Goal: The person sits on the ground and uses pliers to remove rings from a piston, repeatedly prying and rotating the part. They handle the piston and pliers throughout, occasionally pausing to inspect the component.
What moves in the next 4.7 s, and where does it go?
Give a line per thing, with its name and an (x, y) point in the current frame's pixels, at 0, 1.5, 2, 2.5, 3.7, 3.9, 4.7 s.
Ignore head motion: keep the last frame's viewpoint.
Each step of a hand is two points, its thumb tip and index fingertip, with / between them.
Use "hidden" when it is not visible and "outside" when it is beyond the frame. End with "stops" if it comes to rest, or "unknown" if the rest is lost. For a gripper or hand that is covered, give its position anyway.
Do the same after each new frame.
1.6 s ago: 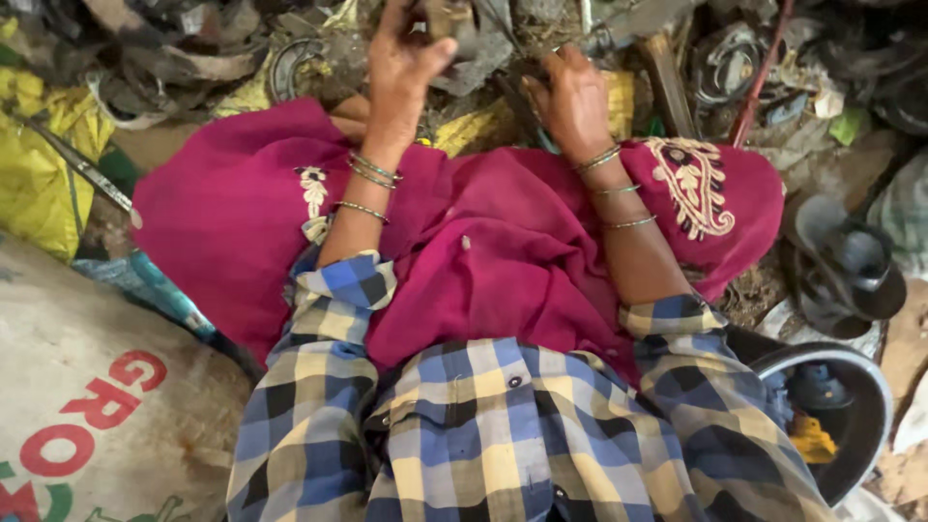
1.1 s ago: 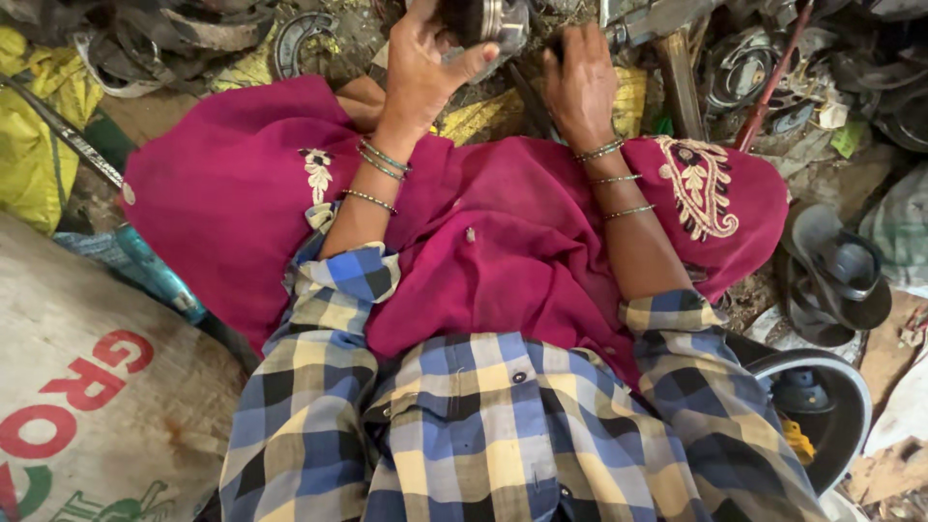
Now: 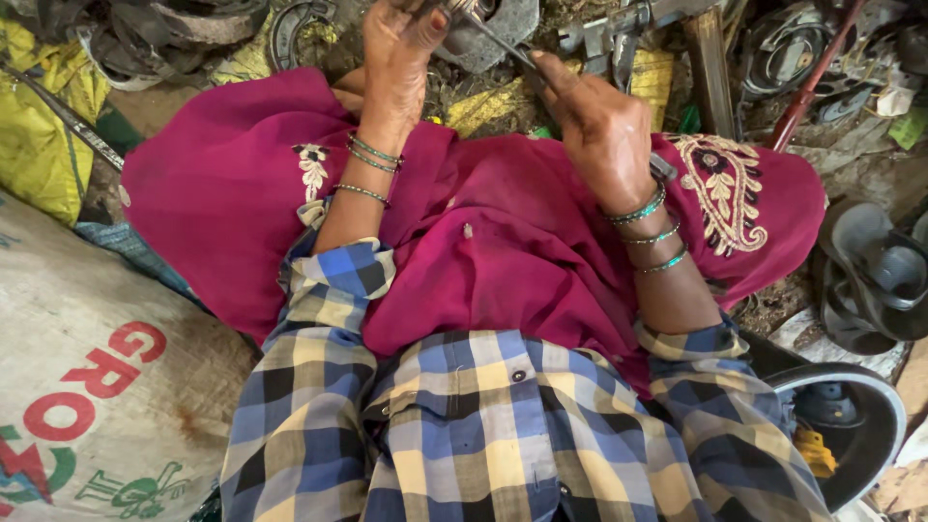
grooved metal piston: (452, 7) (445, 19) (453, 32) (499, 71) (539, 70) (566, 46) (574, 23)
long screwdriver-like metal prying tool: (571, 96) (559, 95) (573, 87) (577, 86) (584, 104) (584, 99) (594, 77)
thin dark piston ring: hidden hidden hidden hidden (498, 48) (505, 46) (523, 58)
left hand: (441, 25)/outside (447, 56)/(434, 2) (438, 57)/outside (472, 99)/(505, 27) (504, 49)/(501, 36) (514, 51)/(509, 41) (523, 65)/(516, 59)
right hand: (551, 91)/(539, 51) (549, 95)/(539, 51) (559, 88)/(550, 41) (559, 76)/(549, 36) (587, 43)/(582, 70) (609, 30)/(595, 42) outside/(602, 16)

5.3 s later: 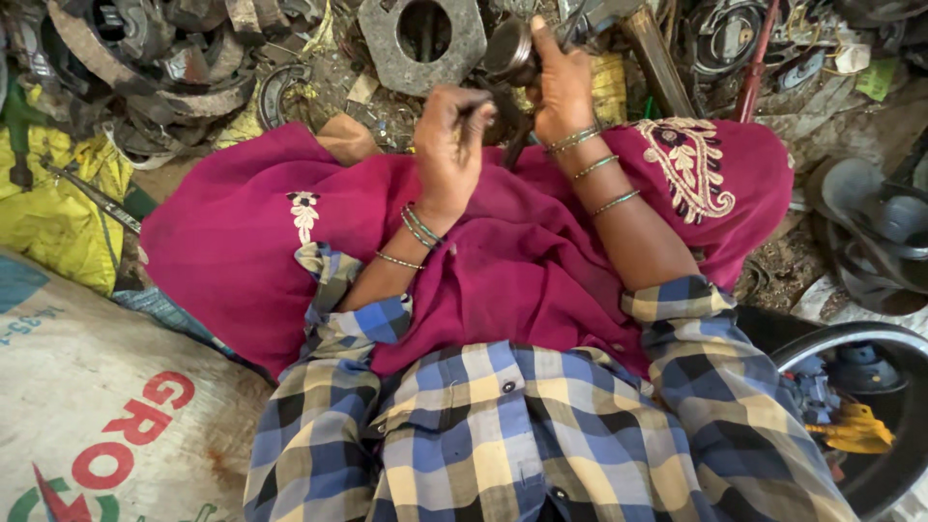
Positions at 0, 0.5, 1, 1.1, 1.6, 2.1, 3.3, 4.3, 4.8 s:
grooved metal piston: (513, 52) (475, 75) (489, 78) (488, 84) (508, 71) (513, 60) (489, 67) (436, 52) (432, 58)
long screwdriver-like metal prying tool: (548, 80) (526, 76) (534, 75) (535, 65) (560, 52) (567, 65) (549, 97) (571, 72) (560, 80)
thin dark piston ring: (476, 104) (405, 60) (378, 65) (356, 61) (347, 6) hidden hidden hidden hidden
left hand: (484, 104)/(478, 102) (420, 69)/(417, 54) (393, 57)/(389, 51) (367, 45)/(363, 46) outside (483, 25)/outside (495, 106)/(464, 36) (425, 88)/(429, 26) (420, 95)/(424, 29)
right hand: (540, 19)/(537, 42) (498, 55)/(498, 69) (507, 67)/(498, 62) (504, 81)/(488, 67) (528, 59)/(516, 51) (537, 48)/(541, 53) (526, 66)/(511, 46) (543, 65)/(543, 44) (534, 74)/(534, 54)

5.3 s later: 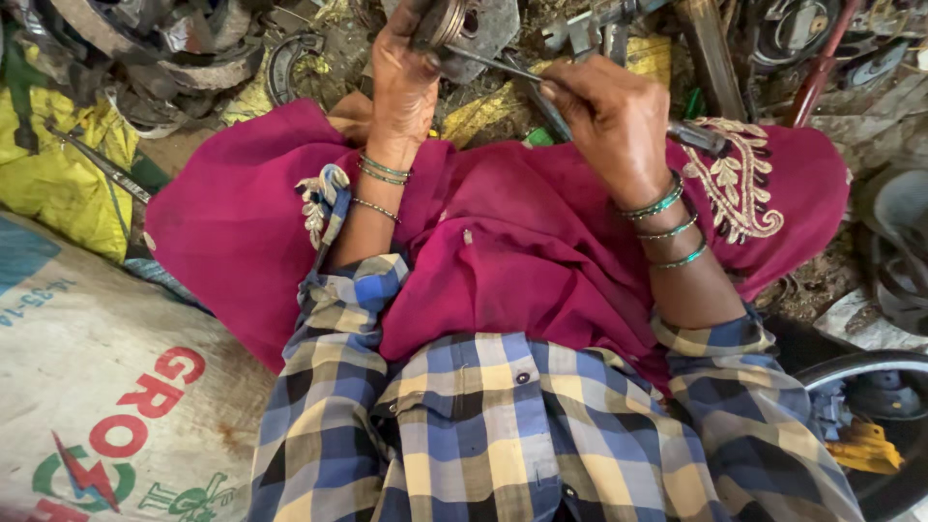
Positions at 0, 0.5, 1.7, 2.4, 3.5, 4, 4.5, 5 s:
grooved metal piston: (448, 25) (456, 39) (456, 34) (451, 30) (464, 36) (453, 28) (474, 44) (464, 37)
long screwdriver-like metal prying tool: (586, 96) (597, 77) (607, 77) (601, 83) (606, 79) (602, 86) (593, 91) (597, 83)
left hand: (444, 65)/outside (432, 77)/outside (438, 69)/outside (436, 61)/outside (440, 62)/outside (449, 54)/outside (457, 69)/(468, 1) (447, 65)/(456, 2)
right hand: (549, 85)/(552, 72) (567, 63)/(569, 52) (586, 62)/(580, 46) (566, 65)/(570, 56) (574, 61)/(577, 53) (567, 68)/(567, 63) (562, 73)/(555, 70) (571, 63)/(569, 58)

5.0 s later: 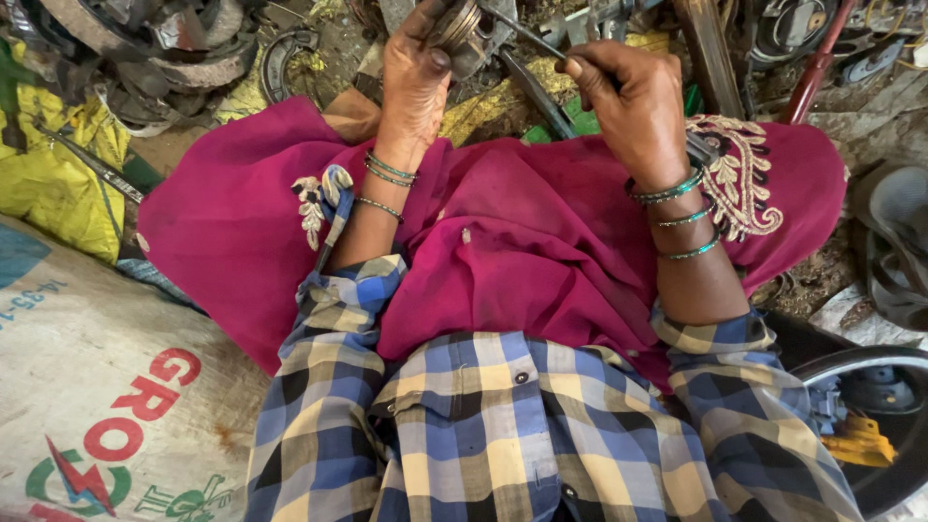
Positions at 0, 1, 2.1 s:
grooved metal piston: (461, 33) (484, 37) (495, 43)
long screwdriver-like metal prying tool: (596, 80) (577, 96) (591, 59)
left hand: (444, 62)/outside (469, 69)/(480, 11) (470, 34)/(468, 60)
right hand: (570, 60)/(567, 55) (546, 87)/(546, 78) (535, 51)/(550, 32)

